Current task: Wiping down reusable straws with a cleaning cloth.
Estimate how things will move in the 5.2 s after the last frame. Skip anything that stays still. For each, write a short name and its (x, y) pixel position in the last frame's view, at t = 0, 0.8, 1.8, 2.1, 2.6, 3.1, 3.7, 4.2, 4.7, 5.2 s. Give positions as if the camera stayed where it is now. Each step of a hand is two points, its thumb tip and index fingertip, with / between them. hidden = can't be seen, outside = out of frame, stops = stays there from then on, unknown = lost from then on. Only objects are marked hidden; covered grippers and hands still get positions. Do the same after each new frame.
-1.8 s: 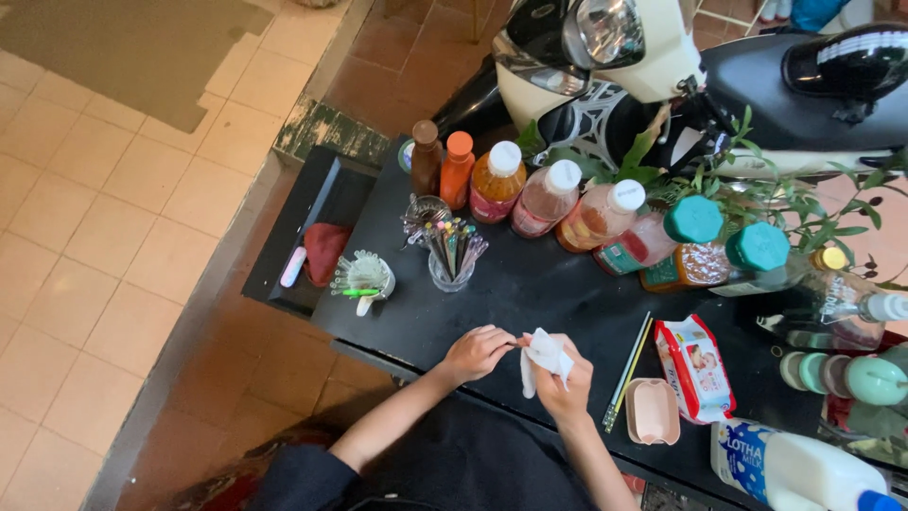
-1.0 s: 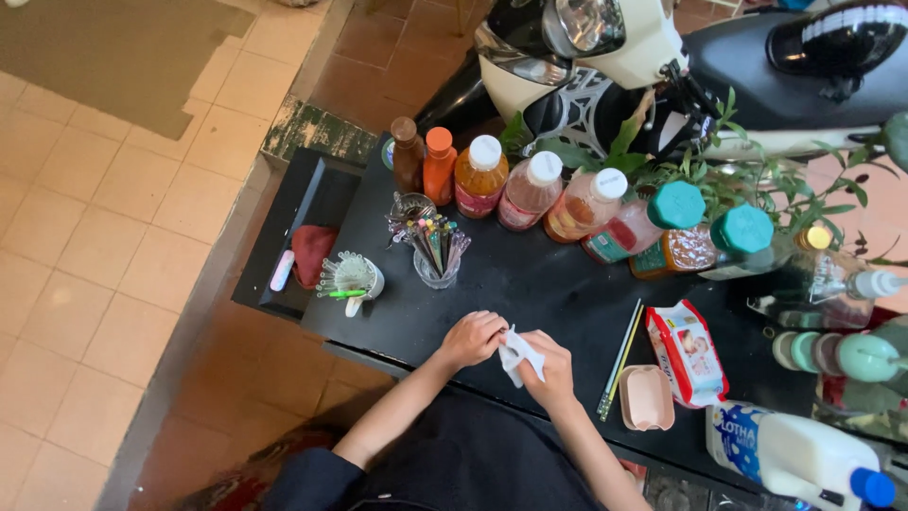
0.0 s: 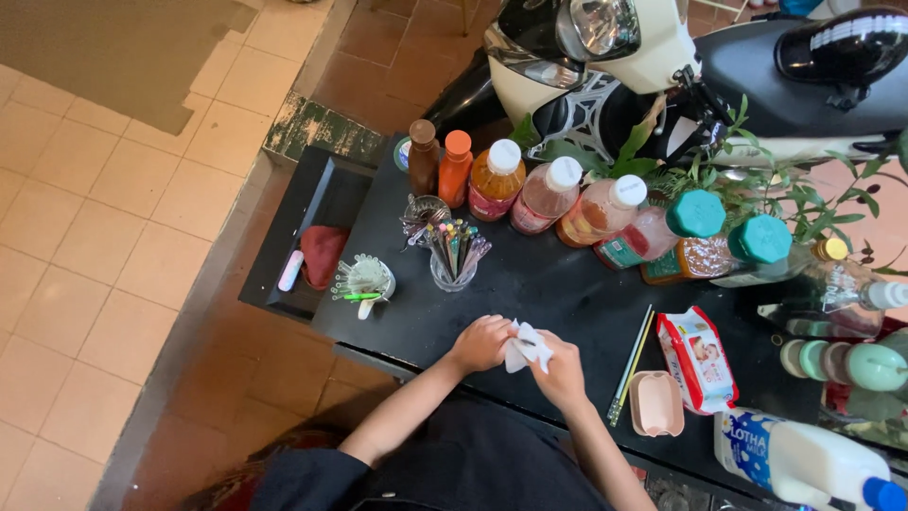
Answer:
white cleaning wipe: (526, 348) (551, 361) (532, 347) (556, 367) (533, 345) (555, 353) (562, 358) (553, 355) (538, 351) (550, 340)
black straw: (542, 349) (553, 344) (552, 346) (556, 343) (550, 338) (557, 340) (553, 341) (557, 347) (552, 348) (552, 328)
right hand: (529, 352)/(520, 333) (532, 354)/(533, 335) (530, 350)/(523, 337) (543, 357)/(539, 339) (529, 344)/(522, 331) (543, 348)/(538, 330) (549, 346)/(549, 329) (546, 352)/(537, 333) (537, 353)/(523, 334) (539, 333)/(534, 322)

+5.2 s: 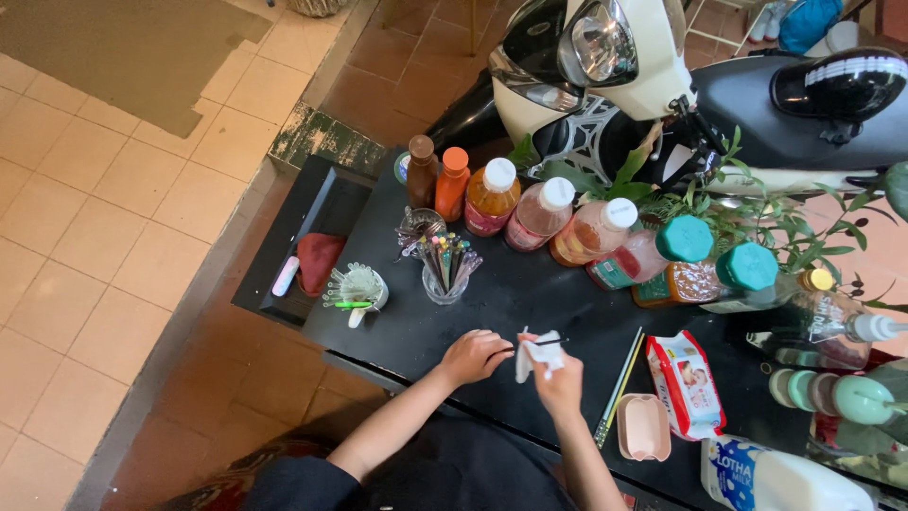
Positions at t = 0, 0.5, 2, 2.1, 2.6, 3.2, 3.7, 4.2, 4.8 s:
white cleaning wipe: (539, 355) (574, 392) (630, 390) (644, 391) (586, 397) (597, 377) (630, 364) (644, 345) (627, 352)
black straw: (542, 343) (554, 362) (578, 372) (574, 375) (599, 384) (556, 361) (552, 357) (557, 345) (538, 353)
left hand: (509, 355)/(507, 350) (511, 353)/(511, 349) (487, 373)/(489, 364) (491, 379)/(492, 371) (508, 389)/(503, 400) (470, 364)/(469, 360) (484, 376)/(483, 368) (471, 365)/(470, 368) (462, 348)/(462, 362)
right hand: (528, 348)/(524, 337) (556, 376)/(557, 365) (652, 375)/(655, 365) (666, 378)/(658, 367) (598, 382)/(590, 375) (623, 359)/(609, 347) (636, 349)/(636, 339) (651, 328)/(646, 318) (649, 347)/(632, 320)

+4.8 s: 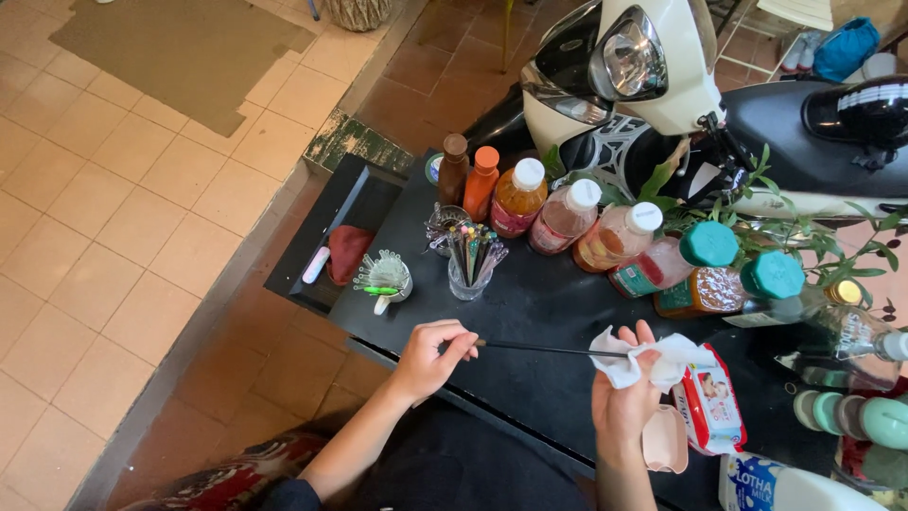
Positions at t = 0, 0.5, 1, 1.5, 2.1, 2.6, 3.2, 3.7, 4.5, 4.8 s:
white cleaning wipe: (638, 358) (673, 353) (606, 347) (608, 354) (620, 374) (659, 373) (605, 373) (651, 373) (633, 378) (638, 361)
black straw: (548, 349) (527, 309) (583, 344) (578, 346) (599, 359) (564, 345) (509, 334) (549, 341) (633, 391) (596, 381)
left hand: (473, 335)/(472, 350) (444, 322)/(453, 339) (498, 362)/(501, 368) (496, 359)/(496, 354) (514, 356)/(514, 348) (476, 334)/(475, 325) (434, 309)/(441, 300) (473, 332)/(475, 325) (558, 423)/(579, 409) (513, 400)/(533, 388)
right hand: (661, 354)/(645, 327) (678, 343)/(675, 319) (599, 345)/(586, 321) (589, 349)/(576, 335) (621, 365)/(615, 344) (655, 361)/(649, 344) (580, 360)/(576, 347) (647, 362)/(637, 339) (619, 364)/(594, 343) (642, 345)/(582, 338)

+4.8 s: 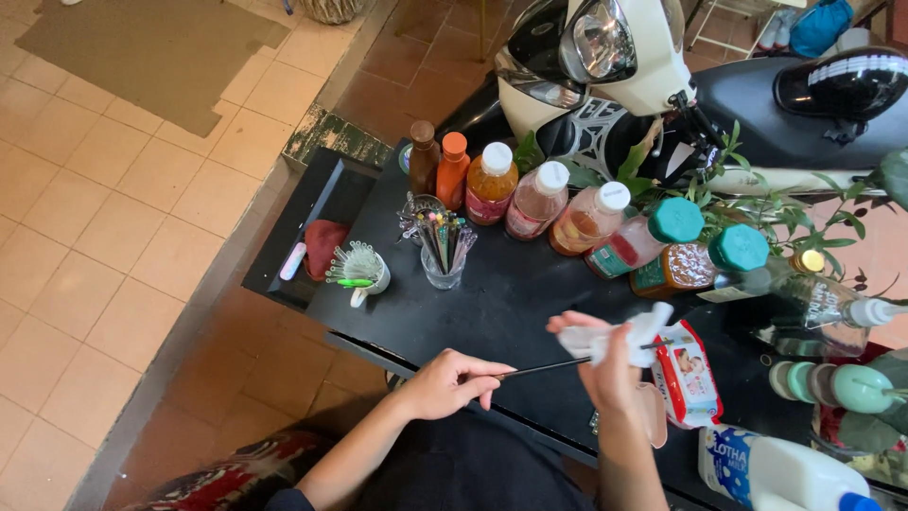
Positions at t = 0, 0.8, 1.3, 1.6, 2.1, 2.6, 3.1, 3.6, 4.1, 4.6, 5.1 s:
white cleaning wipe: (616, 339) (605, 364) (678, 349) (557, 355) (517, 361) (567, 350) (581, 342) (531, 310) (633, 330) (585, 362) (612, 347)
black straw: (575, 361) (596, 377) (529, 345) (480, 267) (479, 287) (455, 228) (474, 243) (543, 327) (542, 351) (616, 379) (555, 357)
left hand: (493, 383)/(514, 370) (513, 372)/(532, 365) (446, 348)/(463, 347) (456, 338)/(458, 350) (498, 369)/(475, 353) (525, 331)/(491, 326) (507, 322)/(484, 326) (489, 363)/(491, 367) (468, 354)/(466, 375) (538, 385)/(536, 377) (480, 346)/(477, 372)
right hand: (619, 323)/(562, 320) (627, 351)/(559, 333) (695, 335)/(636, 304) (511, 346)/(533, 346) (520, 360)/(498, 345) (626, 397)/(614, 387) (619, 351)/(602, 346) (547, 343)/(545, 322) (628, 340)/(632, 325) (595, 379)/(591, 370) (604, 363)/(607, 346)

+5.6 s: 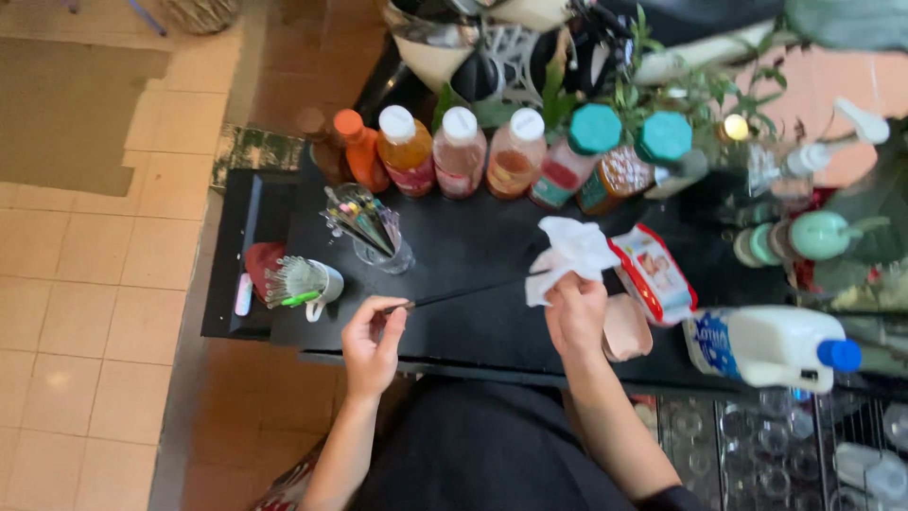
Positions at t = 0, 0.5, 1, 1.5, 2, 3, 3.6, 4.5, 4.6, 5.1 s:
white cleaning wipe: (570, 253) (563, 260) (564, 293) (651, 253) (522, 293) (493, 307) (492, 298) (620, 323) (598, 312) (508, 294)
black straw: (472, 291) (514, 297) (622, 283) (567, 305) (506, 304) (500, 319) (506, 308) (562, 284) (572, 284) (572, 284)
left hand: (404, 309)/(405, 302) (447, 318)/(451, 331) (547, 314)/(540, 309) (515, 331)/(512, 323) (468, 310)/(466, 305) (460, 309)/(462, 302) (460, 311)/(461, 304) (551, 329)/(550, 325) (542, 312)/(546, 310) (335, 214)/(311, 194)
right hand: (559, 269)/(561, 263) (561, 280)/(560, 271) (565, 313)/(561, 299) (653, 266)/(648, 254) (503, 297)/(505, 290) (486, 309)/(488, 301) (492, 313)/(491, 306) (608, 337)/(610, 327) (589, 335)/(590, 326) (501, 320)/(498, 302)

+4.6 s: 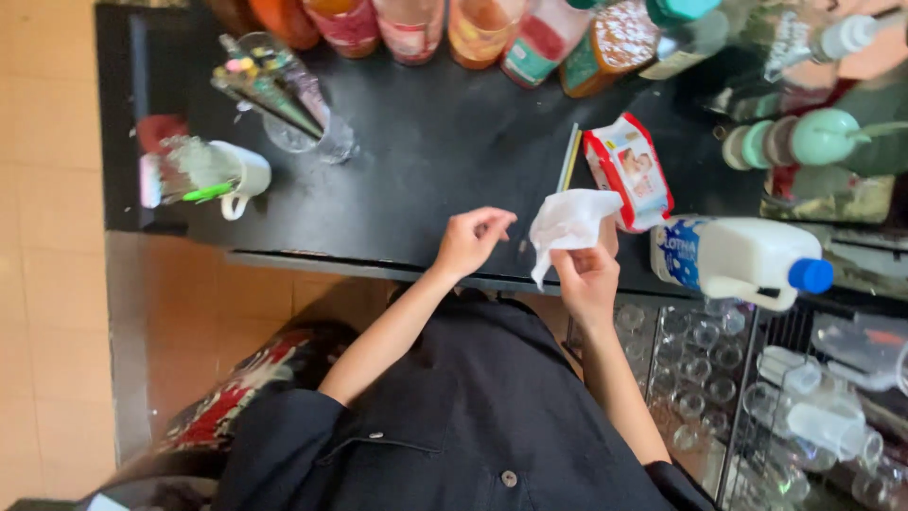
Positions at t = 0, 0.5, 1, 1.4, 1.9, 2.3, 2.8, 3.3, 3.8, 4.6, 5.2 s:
white cleaning wipe: (570, 224) (467, 205) (395, 224) (465, 196) (727, 85) (665, 102) (566, 129) (440, 193) (445, 192) (388, 166) (372, 191)
pale blue straw: hidden hidden (73, 132) (380, 219) (445, 158) (489, 169) (475, 173) (342, 135) (402, 129) (412, 158) (400, 201)
left hand: (507, 223)/(511, 220) (220, 92)/(176, 57) outside (288, 230)/(287, 231) (400, 221)/(404, 219) (439, 227)/(445, 226) (427, 233)/(433, 232) (384, 216)/(393, 207) (415, 214)/(415, 207) (397, 221)/(397, 210) (377, 214)/(376, 210)
right hand: (558, 250)/(559, 239) (458, 236)/(454, 214) (401, 247)/(391, 233) (400, 213)/(383, 179) (616, 184)/(654, 162) (654, 119)/(663, 104) (561, 158)/(611, 122) (451, 200)/(440, 193) (450, 191)/(443, 189) (424, 172)/(428, 154) (392, 206)/(367, 193)

